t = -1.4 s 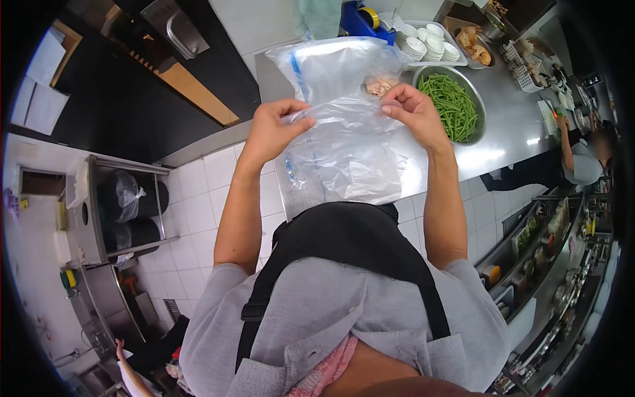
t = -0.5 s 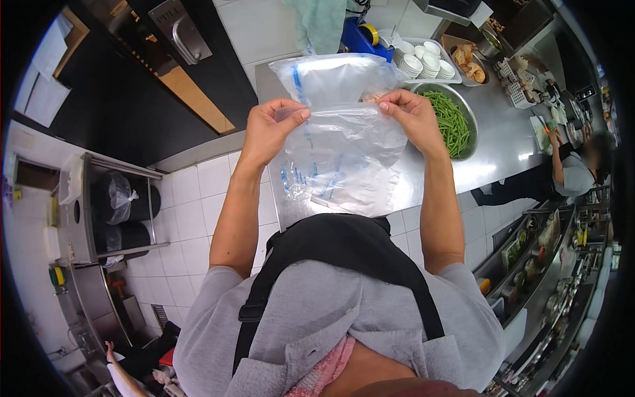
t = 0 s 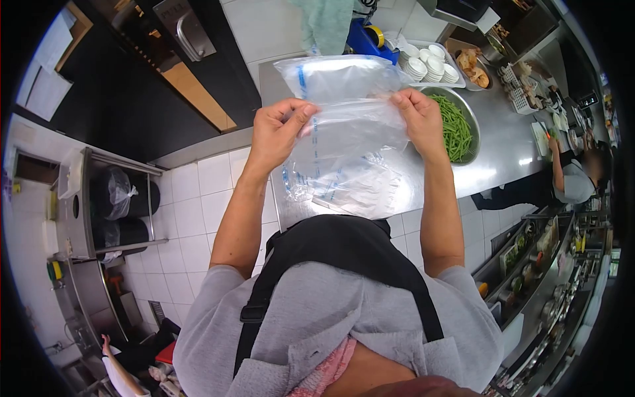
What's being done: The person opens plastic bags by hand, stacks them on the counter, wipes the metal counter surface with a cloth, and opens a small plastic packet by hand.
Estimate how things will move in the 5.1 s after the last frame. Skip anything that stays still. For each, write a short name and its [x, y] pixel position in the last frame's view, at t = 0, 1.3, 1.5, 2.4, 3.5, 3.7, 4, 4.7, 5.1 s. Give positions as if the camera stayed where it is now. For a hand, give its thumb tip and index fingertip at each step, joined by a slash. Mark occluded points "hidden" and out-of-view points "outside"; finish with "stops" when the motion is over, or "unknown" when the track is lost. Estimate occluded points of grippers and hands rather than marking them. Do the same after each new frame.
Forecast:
stack of containers wrapped in clear plastic: [337, 78] [337, 78] [336, 75] [329, 60] [346, 98] stops
clear plastic bag with blue stripe: [349, 134] [339, 81] [330, 88] [313, 86] hidden hidden hidden hidden hidden
clear plastic bag with blue stripe: [362, 195] [362, 195] [362, 195] [362, 195] [358, 183] [361, 183] [366, 167] [375, 145] [377, 133]
left hand: [312, 104]/[314, 119] [289, 92]/[288, 93] [296, 82]/[292, 77] [324, 121]/[306, 103] [335, 192]/[340, 168] [342, 164]/[337, 162] [350, 138]/[345, 137] [355, 120]/[357, 118] [342, 130]/[340, 127]
right hand: [395, 95]/[393, 108] [361, 87]/[361, 93] [353, 82]/[348, 87] [356, 96]/[355, 101] [387, 180]/[386, 181] [391, 168]/[391, 161] [399, 149]/[402, 141] [409, 115]/[410, 120] [422, 107]/[423, 120]

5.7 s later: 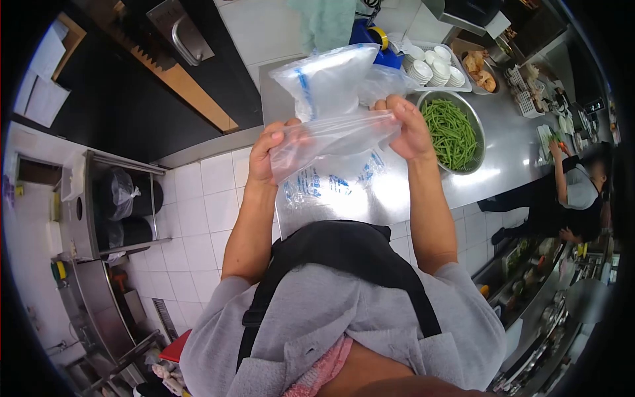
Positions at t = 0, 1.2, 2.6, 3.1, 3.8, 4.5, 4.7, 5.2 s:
clear plastic bag with blue stripe: [335, 139] [326, 82] hidden hidden hidden hidden hidden hidden
crumpled clear plastic bag: [382, 84] [382, 84] [395, 70] [400, 118] [460, 107] [391, 148] [334, 154] [369, 161]
thin clear plastic bag: hidden hidden hidden hidden hidden hidden [391, 189] [385, 211]
left hand: [281, 127]/[286, 142] [283, 84]/[291, 77] [305, 129]/[289, 119] [381, 120]/[382, 115] [341, 169]/[341, 167] [326, 126]/[334, 119] [317, 131]/[324, 118] [358, 138]/[358, 138]
right hand: [400, 107]/[392, 118] [357, 82]/[350, 82] [413, 85]/[414, 81] [422, 144]/[420, 140] [490, 133]/[489, 127] [464, 168]/[465, 166] [417, 194]/[420, 188] [399, 145]/[393, 143]

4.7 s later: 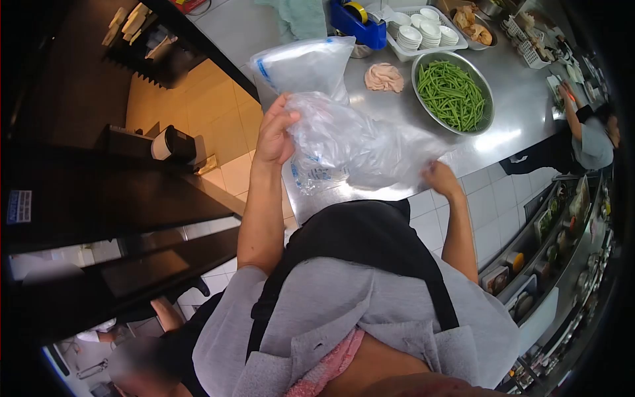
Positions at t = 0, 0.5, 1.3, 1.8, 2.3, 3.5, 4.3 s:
crumpled clear plastic bag: [332, 134] [366, 134] [344, 136] [331, 120] [308, 81] [310, 69] hidden
thin clear plastic bag: [402, 161] [397, 184] [397, 184] [397, 184] [397, 184] [397, 184] [372, 127]
left hand: [298, 113]/[302, 99] [345, 113]/[346, 112] [305, 114]/[310, 106] [285, 91]/[287, 91] [253, 66]/[259, 65] [314, 97]/[292, 82] [306, 90]/[289, 75]
right hand: [429, 162]/[432, 156] [392, 112]/[385, 111] [368, 118]/[357, 123] [363, 79]/[363, 77] [329, 64]/[325, 66] [324, 99]/[332, 76] [323, 75]/[320, 54]

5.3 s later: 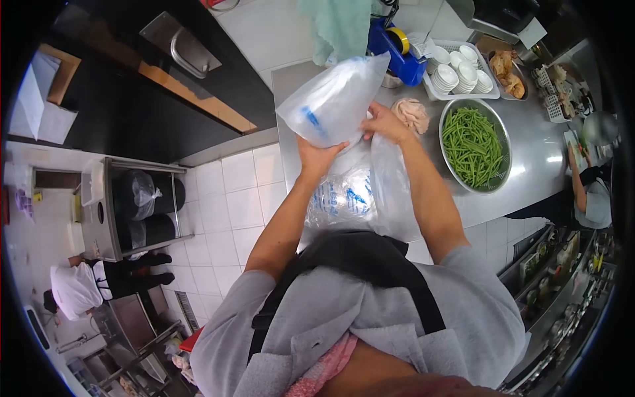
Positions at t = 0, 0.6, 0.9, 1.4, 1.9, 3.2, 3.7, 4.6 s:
stack of containers wrapped in clear plastic: [334, 102] [338, 111] [338, 111] [338, 111] [338, 111] [338, 111] [338, 111] [330, 121]
thin clear plastic bag: [393, 187] [411, 226] [377, 255] [354, 314] [334, 287] [333, 95] hidden hidden
left hand: [346, 142]/[317, 119] [380, 189]/[366, 155] [385, 177]/[381, 176] [396, 188]/[401, 178] [306, 150]/[316, 157] [269, 101]/[284, 96] [270, 108]/[284, 102] [307, 144]/[288, 99]
right hand: [357, 123]/[356, 101] [404, 136]/[401, 130] [424, 174]/[420, 158] [409, 175]/[406, 165] [400, 179]/[403, 185] [388, 80]/[378, 84] [372, 142]/[363, 148] [387, 117]/[384, 93]

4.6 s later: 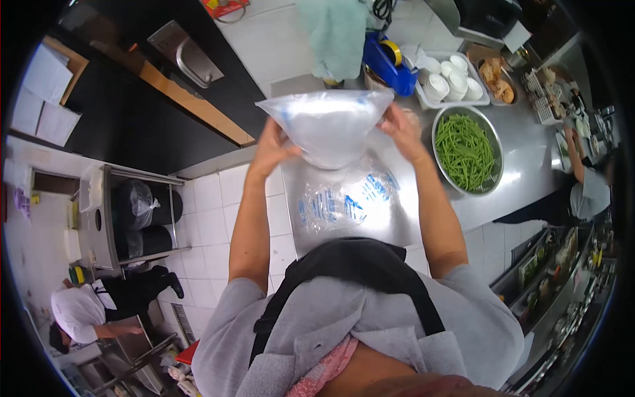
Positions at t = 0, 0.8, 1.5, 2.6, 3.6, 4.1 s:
stack of containers wrapped in clear plastic: [329, 127] [335, 112] [336, 117] [334, 108] [283, 70] [291, 65]
small clear plastic packet with blue print: [345, 200] [345, 200] [363, 201] [295, 158] [277, 122] [279, 117]
peach wiping cloth: [411, 121] [411, 121] [411, 121] [405, 204] [427, 170] [427, 170]
left hand: [308, 149]/[289, 108] [327, 140]/[318, 117] [353, 210]/[344, 174] [320, 138]/[290, 109] [289, 98]/[270, 84] [297, 89]/[281, 77]
right hand: [382, 124]/[378, 102] [341, 142]/[352, 119] [388, 196]/[387, 195] [410, 221]/[411, 207] [306, 97]/[317, 71] [328, 71]/[346, 60]

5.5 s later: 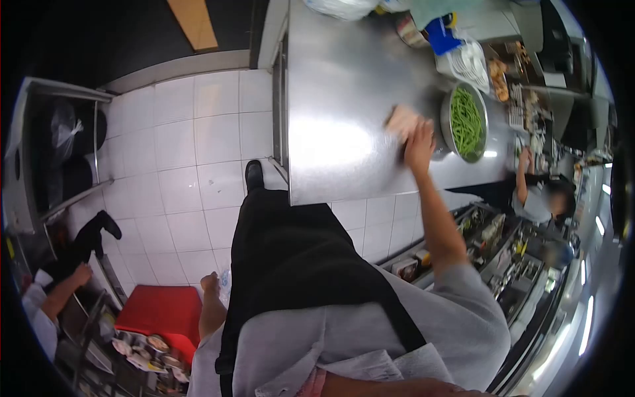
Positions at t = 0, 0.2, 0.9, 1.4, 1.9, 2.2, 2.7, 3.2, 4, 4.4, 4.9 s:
small clear plastic packet with blue print: [224, 285] [210, 260] [243, 241] [315, 271] [423, 233] [429, 250] [411, 280] [405, 267] [410, 258] [409, 250] [441, 254]
peach wiping cloth: [404, 123] [407, 62] [456, 197] [275, 260] [398, 85] stops
left hand: [205, 255]/[208, 262] [196, 235]/[198, 239] [225, 215]/[226, 214] [334, 281]/[326, 272] [428, 236]/[435, 221] [430, 248]/[437, 241] [416, 277]/[426, 281] [411, 260]/[409, 254] [421, 254]/[422, 246] [412, 235]/[408, 233] [444, 245]/[442, 243]
right hand: [410, 136]/[419, 122] [385, 76]/[389, 67] [457, 203]/[463, 196] [315, 261]/[308, 261] [424, 231]/[433, 215] [437, 248]/[438, 236] [413, 283]/[414, 274] [411, 273]/[418, 265] [430, 256]/[430, 255] [426, 267]/[426, 263] [439, 271]/[439, 266]

